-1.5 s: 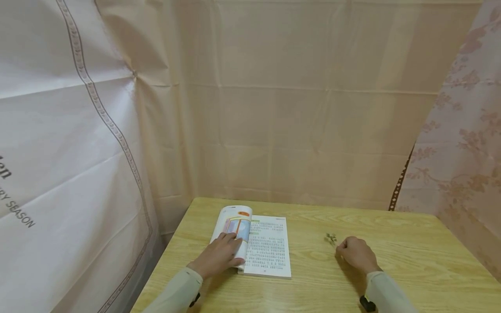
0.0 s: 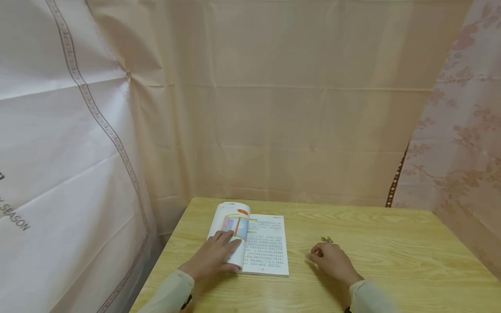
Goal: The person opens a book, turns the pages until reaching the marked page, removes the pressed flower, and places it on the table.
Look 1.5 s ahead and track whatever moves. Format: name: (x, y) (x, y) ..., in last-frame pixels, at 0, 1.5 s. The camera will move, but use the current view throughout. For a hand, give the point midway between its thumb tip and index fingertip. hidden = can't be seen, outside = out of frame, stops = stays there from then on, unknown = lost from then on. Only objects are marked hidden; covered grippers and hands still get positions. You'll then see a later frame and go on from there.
book with purple cover: (254, 241) (264, 237)
left hand: (241, 255) (266, 261)
right hand: (309, 255) (289, 273)

